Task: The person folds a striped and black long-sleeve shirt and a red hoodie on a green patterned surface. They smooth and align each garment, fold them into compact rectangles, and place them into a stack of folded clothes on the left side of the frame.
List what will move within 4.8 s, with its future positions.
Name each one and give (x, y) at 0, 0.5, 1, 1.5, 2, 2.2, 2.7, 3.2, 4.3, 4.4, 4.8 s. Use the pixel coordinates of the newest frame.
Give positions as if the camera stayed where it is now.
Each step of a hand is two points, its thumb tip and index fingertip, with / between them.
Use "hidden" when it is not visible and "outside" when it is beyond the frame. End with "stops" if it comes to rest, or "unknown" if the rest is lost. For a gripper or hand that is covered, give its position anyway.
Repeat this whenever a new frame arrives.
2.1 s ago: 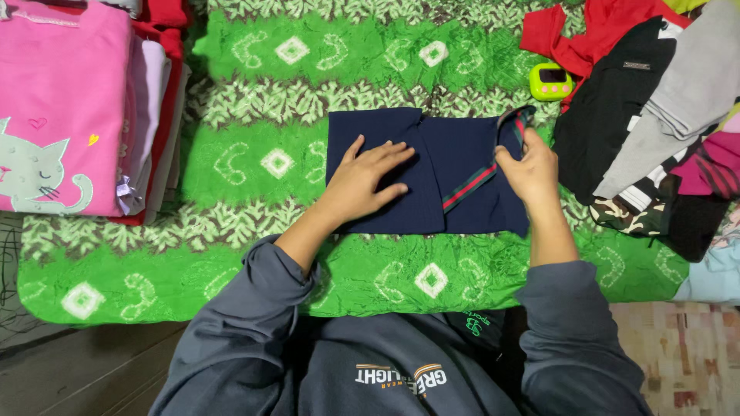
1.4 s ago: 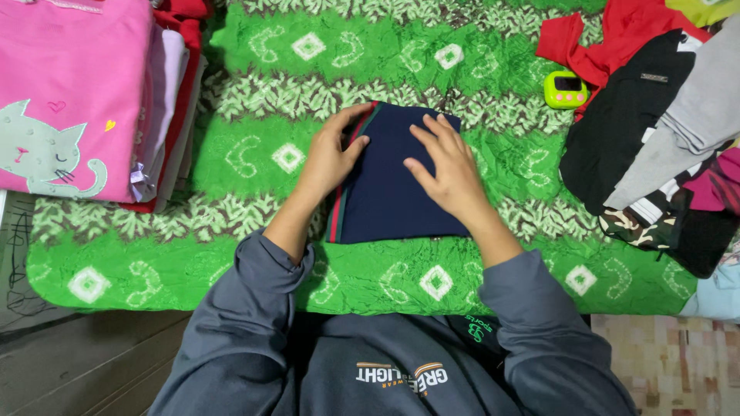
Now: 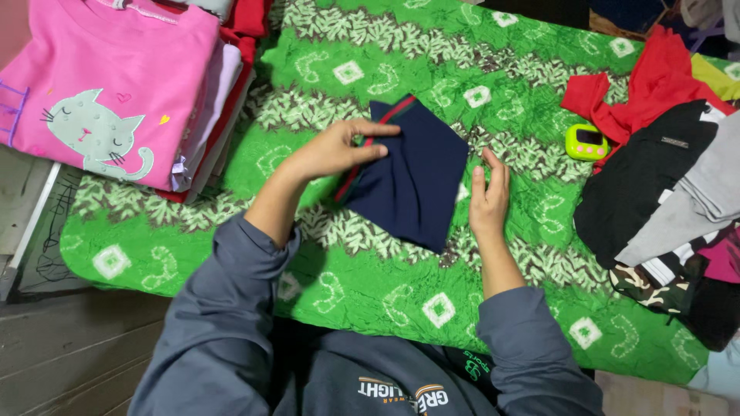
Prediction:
navy garment with red and green trim: (407, 173) outside outside outside stops
black and white striped shirt: (636, 185) (636, 185) (636, 185) (636, 185) (636, 185) (636, 185) (663, 175) (565, 178) (409, 152) stops
light grey garment: (696, 191) (696, 191) (696, 191) (696, 191) (696, 191) (696, 191) (696, 191) (687, 173) (735, 255) (738, 260) outside
left hand: (386, 154)/(399, 132) outside outside (419, 167)/(413, 115) (425, 195)/(422, 145) (424, 193)/(420, 145) (420, 191)/(419, 145) (430, 187)/(431, 138) (354, 119)/(338, 104) (341, 111)/(341, 101) (338, 104)/(322, 89)
right hand: (478, 167)/(485, 150) (478, 175)/(488, 158) (470, 177)/(484, 157) (454, 180)/(470, 154) (456, 181)/(469, 155) (530, 163)/(559, 140) (667, 186)/(697, 185) (500, 186)/(514, 174) unknown

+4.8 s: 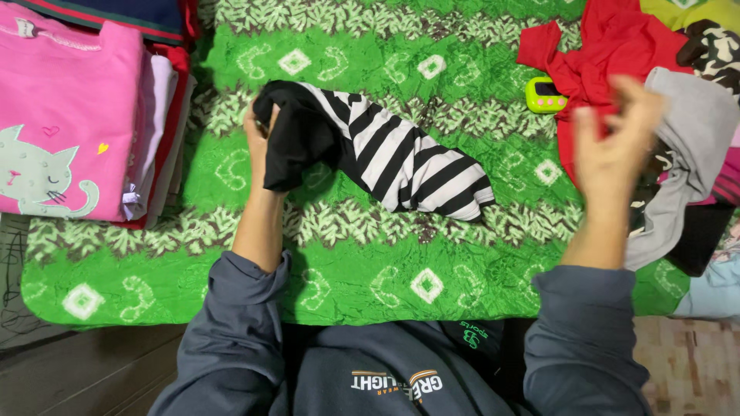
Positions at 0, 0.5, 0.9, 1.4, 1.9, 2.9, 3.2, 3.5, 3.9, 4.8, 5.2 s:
black and white striped shirt: (361, 141) (360, 180) (414, 158) (470, 125) (434, 128) (417, 164) (416, 164) (412, 164) (460, 166) (524, 216) (464, 111)
left hand: (281, 105)/(262, 92) (313, 154)/(316, 86) (381, 176)/(359, 112) (313, 140)/(307, 113) (330, 209)/(356, 158) (287, 129)/(279, 105) (291, 150)/(270, 136) (275, 128)/(268, 128) (296, 162)/(305, 130) (276, 233)/(304, 197) (246, 67)/(258, 57)
right hand: (578, 119)/(617, 92) (371, 224)/(360, 174) (470, 132)/(475, 118) (612, 122)/(588, 91) (643, 133)/(592, 95) (547, 111)/(565, 96) (510, 145)/(525, 143) (485, 172)/(498, 156) (703, 146)/(695, 116) (623, 179)/(631, 171) (670, 41)/(681, 20)

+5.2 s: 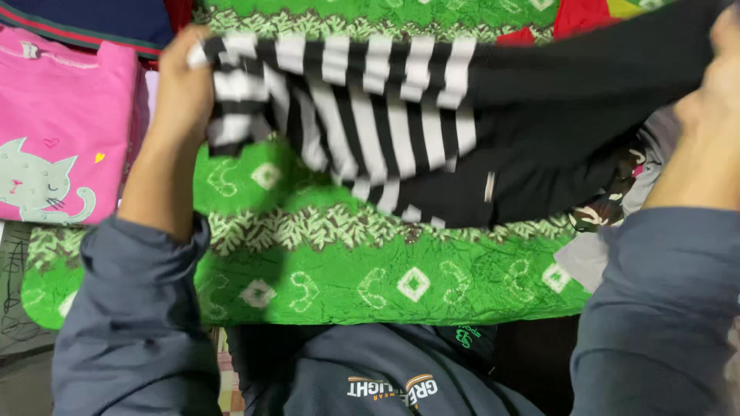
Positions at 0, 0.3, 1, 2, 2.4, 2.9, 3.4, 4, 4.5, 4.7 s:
black and white striped shirt: (457, 121) outside (459, 107) (439, 150) (416, 171) (418, 171) (413, 163) (402, 166) stops
left hand: (230, 74)/(242, 65) (171, 13)/outside (174, 153)/(178, 143) (147, 200)/(122, 174) (199, 254)/(175, 217) (226, 71)/(218, 44) (209, 14)/(191, 0) (260, 104)/(231, 63) (218, 172)/(198, 165) (194, 185)/(167, 168)
right hand: (671, 42)/(682, 20) (663, 3)/outside (727, 148)/(738, 128) (700, 230)/(707, 219) (607, 267)/(634, 245) (410, 161)/(416, 128) (410, 160)/(409, 138) (409, 161)/(408, 140) stops

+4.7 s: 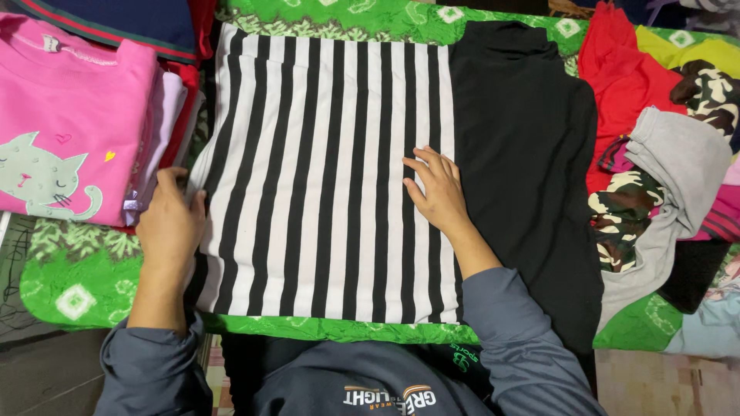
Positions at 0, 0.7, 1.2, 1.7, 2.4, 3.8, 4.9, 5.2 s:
black and white striped shirt: (402, 183) (400, 186) (393, 191) (401, 187) (394, 189) (394, 206) (402, 180) (408, 180)
left hand: (203, 193)/(179, 175) (291, 104)/(257, 77) (292, 105)/(259, 78) (299, 106)/(272, 79) (297, 104)/(270, 77) (240, 35)/(210, 30) (350, 213)/(346, 163) (257, 205)/(237, 164)
right hand: (406, 180)/(404, 161) (410, 182)/(409, 160) (576, 28)/(600, 18) (603, 21)/(619, 11) (596, 119)/(611, 113) (606, 51)/(613, 49) (432, 219)/(447, 172) (544, 219)/(574, 190)

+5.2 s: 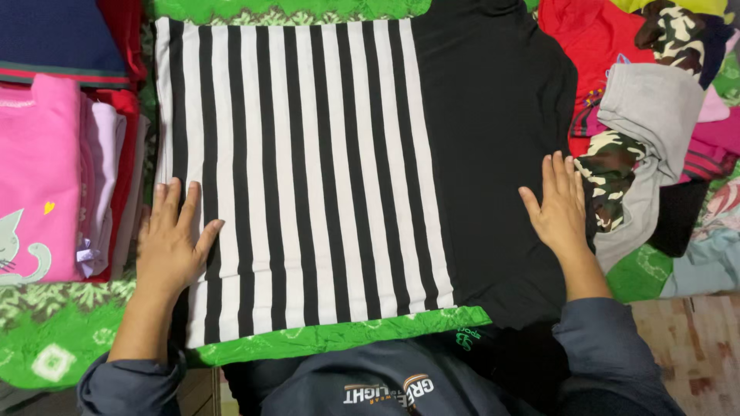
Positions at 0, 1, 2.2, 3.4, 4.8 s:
black and white striped shirt: (376, 171) (366, 178) (367, 185) (372, 167) (374, 141)
left hand: (222, 222)/(192, 183) (351, 291)/(337, 243) (227, 283)/(195, 251) (248, 321)/(255, 300) (131, 185)/(126, 177)
right hand: (520, 189)/(546, 154) (381, 290)/(383, 244) (479, 230)/(511, 202) (485, 301)/(473, 280) (596, 130)/(602, 126)

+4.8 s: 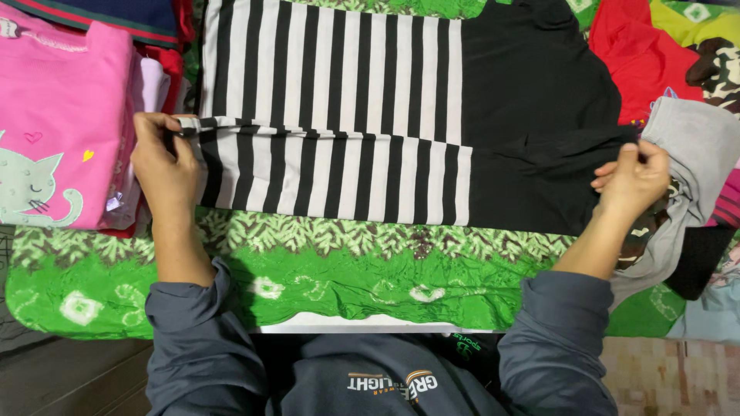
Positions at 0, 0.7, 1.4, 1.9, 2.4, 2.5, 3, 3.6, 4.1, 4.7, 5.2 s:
black and white striped shirt: (410, 127) (405, 116) (401, 114) (398, 114) (397, 115) (397, 116) (398, 117) (397, 114) (399, 118) stops
left hand: (172, 138)/(170, 129) (212, 182)/(197, 149) (197, 183)/(175, 182) (202, 181)/(179, 180) (197, 183)/(174, 182) (197, 183)/(172, 180) (198, 182)/(175, 183) (193, 182)/(173, 183) (188, 180)/(168, 179) (179, 184)/(162, 169) (184, 184)/(166, 162)
right hand: (629, 146)/(635, 143) (622, 174)/(626, 162) (581, 203)/(600, 197) (579, 192)/(585, 195) (569, 194)/(574, 191) (576, 193)/(573, 189) (568, 193)/(569, 189) (611, 197)/(628, 189) (617, 208)/(637, 199) (612, 216)/(644, 197) (613, 223)/(639, 210)

